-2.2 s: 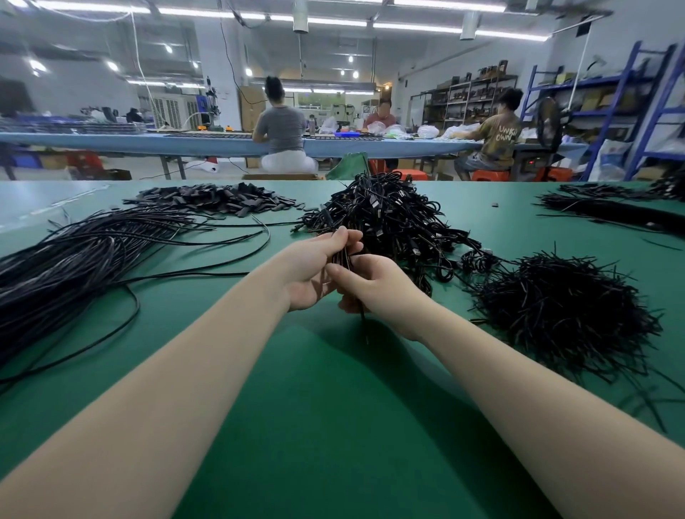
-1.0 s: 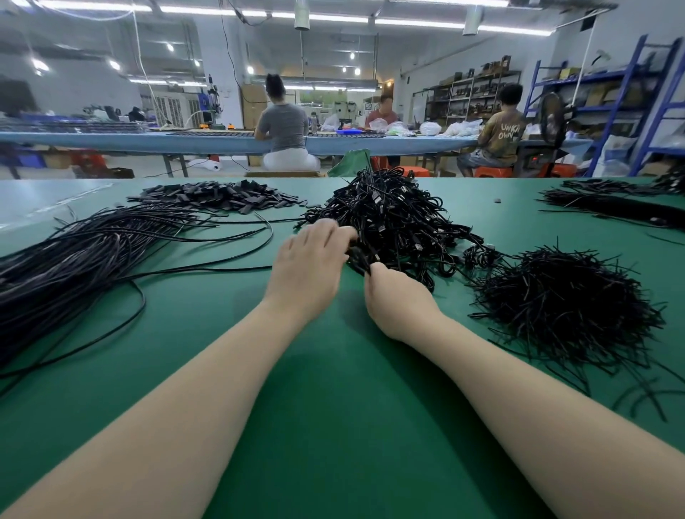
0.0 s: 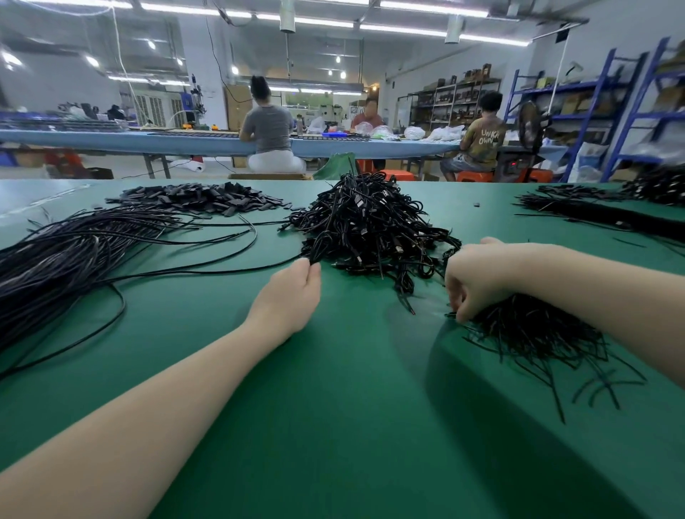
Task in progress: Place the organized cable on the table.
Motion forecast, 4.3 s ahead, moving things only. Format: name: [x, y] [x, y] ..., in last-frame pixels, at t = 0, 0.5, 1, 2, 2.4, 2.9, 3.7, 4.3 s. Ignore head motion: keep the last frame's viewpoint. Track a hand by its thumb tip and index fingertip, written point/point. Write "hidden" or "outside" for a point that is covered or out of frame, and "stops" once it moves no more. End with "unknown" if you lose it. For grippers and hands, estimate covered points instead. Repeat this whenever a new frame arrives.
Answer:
black USB cable: [314, 253] [308, 253] [324, 258] [315, 249] [314, 250] [308, 272] [322, 275] [319, 275]
black twist tie: hidden [430, 287] [323, 247] [323, 254] [323, 255] [327, 256] [334, 259] [325, 261]
left hand: [316, 261]/[303, 285] [313, 260]/[309, 281] [329, 268]/[319, 286] [319, 252]/[321, 272] [313, 252]/[319, 271] [321, 269]/[309, 289] [314, 261]/[338, 257] [322, 253]/[323, 266]
right hand: [451, 320]/[455, 309] [435, 287]/[425, 284] [331, 246]/[323, 242] [322, 253]/[323, 257] [321, 258]/[322, 264] [347, 263]/[335, 270] [335, 262]/[334, 267] [331, 263]/[331, 266]

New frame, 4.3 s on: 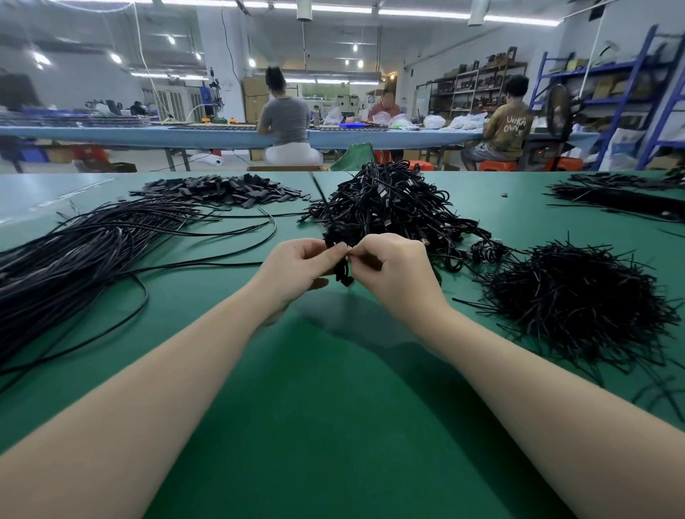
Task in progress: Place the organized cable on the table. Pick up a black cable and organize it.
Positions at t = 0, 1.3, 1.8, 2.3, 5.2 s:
black USB cable: [342, 268] [342, 261] [345, 265] [309, 267] hidden
left hand: [345, 245]/[347, 258] [335, 264]/[354, 244] [340, 255]/[346, 251] [329, 269]/[317, 275] [225, 28]/[232, 52]
right hand: [355, 255]/[355, 259] [362, 254]/[362, 255] [355, 249]/[353, 248] [346, 283]/[347, 281] [336, 270]/[346, 227]

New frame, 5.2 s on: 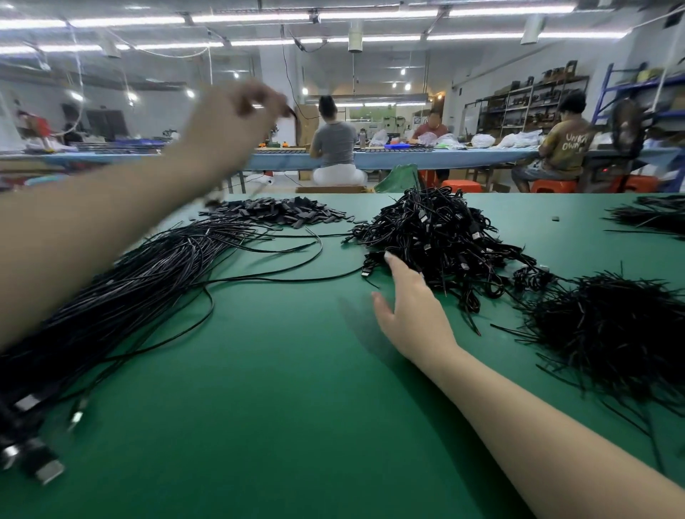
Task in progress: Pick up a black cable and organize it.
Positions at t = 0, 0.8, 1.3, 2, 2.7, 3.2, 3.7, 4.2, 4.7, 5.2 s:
black USB cable: [292, 116] [403, 267] [335, 262] [344, 255] [341, 240] [349, 257] [340, 227] [351, 233] [362, 272] [370, 273]
left hand: [292, 94]/[296, 109] [378, 280]/[372, 283] [333, 197]/[349, 206] [323, 183]/[339, 218] [341, 207]/[368, 238] [377, 227]/[385, 278] [371, 200]/[374, 236] [350, 186]/[376, 199] [372, 225]/[374, 245] [378, 230]/[384, 253]
right hand: [375, 290]/[386, 251] [462, 262]/[445, 257] [363, 277]/[356, 278] [363, 281]/[348, 292] [369, 244]/[359, 266] [384, 227]/[382, 256] [392, 249]/[399, 279] [362, 280]/[349, 293] [370, 270]/[367, 281] [375, 272]/[366, 285]

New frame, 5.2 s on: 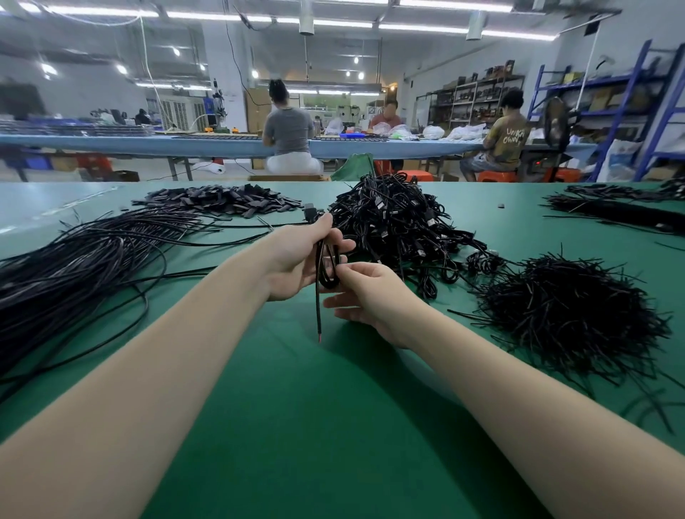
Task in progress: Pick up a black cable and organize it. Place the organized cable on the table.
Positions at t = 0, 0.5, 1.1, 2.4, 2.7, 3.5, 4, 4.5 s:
black USB cable: [326, 263] [330, 254] [353, 282] [317, 246] [320, 250] [322, 251] [329, 255] [334, 266]
black twist tie: hidden hidden hidden hidden hidden hidden [343, 246] [334, 264]
left hand: [333, 218]/[340, 241] [328, 218]/[339, 241] [338, 292]/[342, 268] [324, 259]/[318, 281] [325, 258]/[323, 279] [327, 259]/[322, 282] [336, 266]/[324, 284] [341, 271]/[329, 286]
right hand: [331, 262]/[322, 276] [324, 260]/[331, 278] [352, 283]/[367, 295] [420, 261]/[420, 259] [349, 239]/[347, 235] [459, 273]/[466, 271] [349, 249]/[345, 248] [342, 262]/[338, 261]

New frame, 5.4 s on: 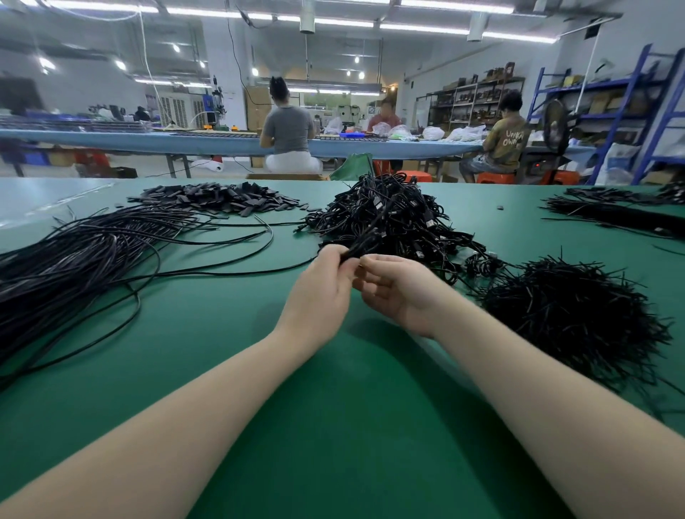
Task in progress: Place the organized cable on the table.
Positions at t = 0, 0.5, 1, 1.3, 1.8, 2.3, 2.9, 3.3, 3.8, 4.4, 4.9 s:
black USB cable: [354, 250] [343, 251] [353, 256] [351, 257] [353, 263] [350, 244] [352, 258] [347, 264] [351, 273] [354, 262] [349, 272]
left hand: [351, 258]/[352, 258] [341, 257]/[343, 265] [345, 263]/[347, 271] [345, 256]/[344, 272] [341, 247]/[342, 261] [347, 257]/[348, 252] [342, 261]/[365, 245] [352, 245]/[353, 243] [346, 271]/[356, 249] [357, 251]/[358, 240] [347, 276]/[359, 246]
right hand: [357, 265]/[357, 264] [350, 268]/[351, 268] [349, 276]/[351, 281] [354, 267]/[356, 275] [364, 270]/[364, 272] [362, 256]/[358, 258] [371, 262]/[371, 259] [365, 256]/[362, 252] [365, 258]/[363, 257] [370, 254]/[367, 253] [368, 260]/[365, 259]

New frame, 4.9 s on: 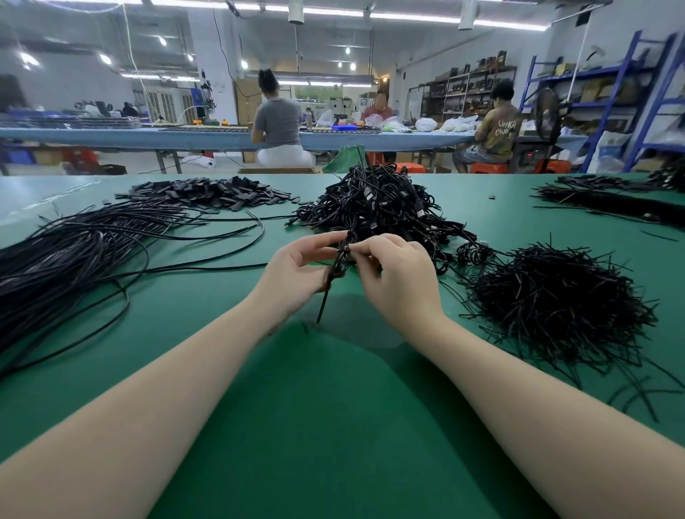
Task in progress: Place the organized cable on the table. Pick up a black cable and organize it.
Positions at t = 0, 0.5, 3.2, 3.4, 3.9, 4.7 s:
black USB cable: hidden hidden [365, 114] [383, 214] [326, 269] [323, 366]
left hand: [338, 267]/[348, 236] [341, 254]/[345, 262] [333, 71]/[337, 90] [372, 208]/[365, 219] [314, 271]/[319, 270] [280, 225]/[305, 251]
right hand: [358, 251]/[355, 250] [356, 254]/[353, 255] [339, 246]/[380, 198] [379, 228]/[393, 198] [347, 257]/[351, 217] [313, 264]/[316, 273]

